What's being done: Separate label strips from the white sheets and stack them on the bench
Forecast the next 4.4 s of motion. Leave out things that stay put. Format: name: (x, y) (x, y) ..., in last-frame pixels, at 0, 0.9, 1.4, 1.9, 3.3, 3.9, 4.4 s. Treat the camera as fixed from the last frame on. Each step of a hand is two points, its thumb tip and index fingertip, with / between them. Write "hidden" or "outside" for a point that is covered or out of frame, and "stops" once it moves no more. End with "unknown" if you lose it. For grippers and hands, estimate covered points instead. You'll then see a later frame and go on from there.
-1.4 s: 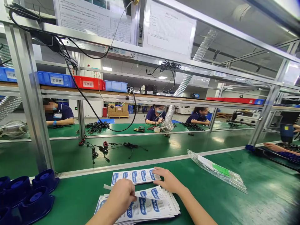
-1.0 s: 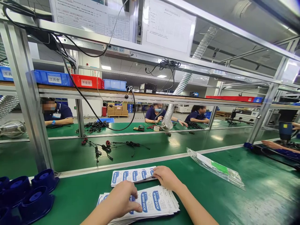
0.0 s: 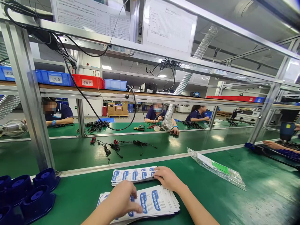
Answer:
blue and white label strip: hidden hidden hidden hidden hidden (129, 192) (135, 177)
left hand: (140, 211)/(136, 199) (139, 201)/(138, 190) (134, 184)/(137, 184) (138, 219)/(134, 207) (132, 187)/(136, 177) outside/(143, 195) (137, 200)/(142, 177)
right hand: (155, 176)/(152, 180) (154, 176)/(152, 179) (155, 176)/(153, 180) (153, 182)/(150, 175) (153, 176)/(152, 179) stops

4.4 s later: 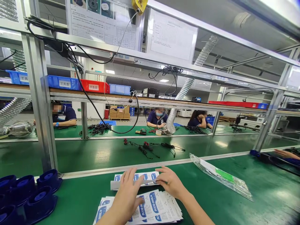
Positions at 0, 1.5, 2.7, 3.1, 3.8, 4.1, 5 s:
blue and white label strip: hidden hidden (131, 204) (137, 179) (136, 180) hidden hidden
left hand: (139, 205)/(144, 181) outside/(138, 213) outside/(138, 212) (135, 195)/(138, 178) outside/(139, 211) (137, 198)/(139, 185) outside/(138, 212)
right hand: (157, 181)/(154, 184) (156, 184)/(153, 177) (156, 184)/(154, 186) (156, 180)/(155, 185) (156, 186)/(154, 183) (157, 181)/(155, 185) (156, 183)/(154, 187)

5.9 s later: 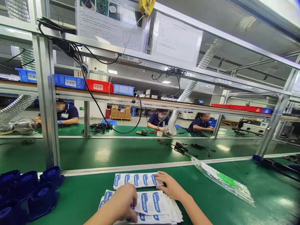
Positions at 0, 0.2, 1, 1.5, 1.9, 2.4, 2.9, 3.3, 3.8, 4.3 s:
blue and white label strip: hidden hidden (135, 192) (138, 180) hidden hidden hidden hidden hidden hidden
blue and white label strip: hidden hidden hidden hidden hidden (138, 188) (136, 179) hidden hidden hidden
blue and white label strip: hidden hidden hidden hidden hidden hidden (138, 198) (137, 180) (136, 180) hidden
blue and white label strip: hidden hidden hidden hidden hidden hidden hidden hidden (134, 203) (138, 179)
left hand: (132, 223)/(135, 208) outside/(136, 211) (138, 195)/(138, 200) (143, 203)/(144, 191) (137, 194)/(140, 182) (134, 187)/(137, 194) (138, 207)/(139, 207) (141, 218)/(143, 209) (140, 219)/(136, 212) (140, 201)/(140, 186)
right hand: (157, 184)/(154, 179) (157, 185)/(155, 188) (159, 179)/(154, 176) (159, 184)/(157, 188) (159, 183)/(157, 188) (159, 179)/(156, 185) (158, 183)/(156, 188) (157, 181)/(156, 184) (157, 184)/(154, 181) unknown

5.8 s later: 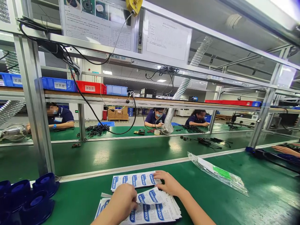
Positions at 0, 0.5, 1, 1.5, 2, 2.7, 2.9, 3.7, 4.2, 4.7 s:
blue and white label strip: (136, 198) (135, 179) (135, 180) hidden hidden hidden hidden hidden hidden hidden
blue and white label strip: hidden hidden (134, 202) (136, 179) (134, 180) hidden hidden hidden hidden hidden
blue and white label strip: hidden hidden hidden hidden (136, 192) (136, 179) hidden hidden hidden hidden
blue and white label strip: hidden hidden hidden hidden hidden hidden hidden hidden (134, 187) (135, 180)
left hand: (135, 209)/(135, 207) (135, 195)/(137, 179) (137, 205)/(136, 209) (135, 198)/(138, 184) (136, 196)/(135, 202) (137, 201)/(139, 191) (133, 194)/(138, 179) (140, 224)/(139, 210) (134, 189)/(136, 196) (140, 224)/(135, 210)
right hand: (155, 185)/(152, 179) (155, 180)/(154, 185) (155, 186)/(152, 179) (155, 184)/(155, 187) (156, 176)/(154, 181) (156, 183)/(157, 187) (156, 178)/(153, 181) (156, 181)/(155, 185) (157, 178)/(151, 179) (157, 180)/(154, 185)

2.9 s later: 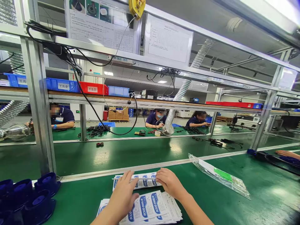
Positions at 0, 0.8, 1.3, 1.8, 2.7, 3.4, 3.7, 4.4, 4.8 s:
blue and white label strip: hidden hidden (135, 188) (136, 182) hidden hidden hidden hidden hidden
blue and white label strip: hidden hidden hidden (131, 205) (136, 182) hidden hidden hidden hidden
blue and white label strip: hidden hidden hidden hidden (133, 209) (136, 191) (136, 181) hidden hidden
blue and white label strip: hidden hidden hidden hidden hidden hidden (134, 208) (136, 188) (136, 182)
left hand: (134, 195)/(139, 181) outside/(140, 211) (135, 190)/(137, 197) outside/(136, 212) (133, 223)/(135, 219) (131, 192)/(134, 200) (134, 220)/(135, 215) (132, 190)/(136, 195) (135, 221)/(136, 218)
right hand: (157, 180)/(155, 183) (157, 183)/(156, 186) (158, 180)/(153, 181) (158, 182)/(155, 187) (157, 187)/(155, 187) (159, 177)/(154, 179) (157, 186)/(155, 184) (156, 180)/(156, 186) (157, 188)/(154, 184)

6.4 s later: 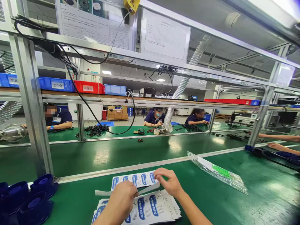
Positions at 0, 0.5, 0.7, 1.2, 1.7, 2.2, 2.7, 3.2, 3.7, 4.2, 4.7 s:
blue and white label strip: (131, 192) (134, 181) hidden hidden hidden hidden hidden hidden hidden hidden hidden
blue and white label strip: hidden hidden hidden (134, 201) (136, 179) (135, 181) hidden hidden hidden hidden hidden
blue and white label strip: hidden hidden hidden hidden hidden (133, 200) (135, 181) (135, 181) hidden hidden hidden
blue and white label strip: hidden hidden hidden hidden hidden hidden hidden (133, 201) (136, 173) (135, 181) hidden
blue and white label strip: hidden hidden hidden hidden hidden hidden hidden hidden hidden (134, 197) (136, 181)
left hand: (134, 194)/(136, 200) outside/(139, 202) (135, 199)/(137, 180) (134, 216)/(135, 212) (134, 195)/(138, 180) (136, 202)/(137, 205) (135, 200)/(141, 180) (134, 209)/(134, 208) (134, 202)/(142, 174) (132, 206)/(133, 208) (132, 196)/(138, 179)
right hand: (155, 177)/(153, 179) (156, 182)/(155, 187) (155, 179)/(154, 183) (156, 183)/(153, 177) (155, 179)/(155, 182) (156, 183)/(154, 175) (155, 180)/(154, 183) (156, 188)/(153, 178) (156, 176)/(153, 179) (156, 183)/(153, 175) (154, 180)/(153, 183)

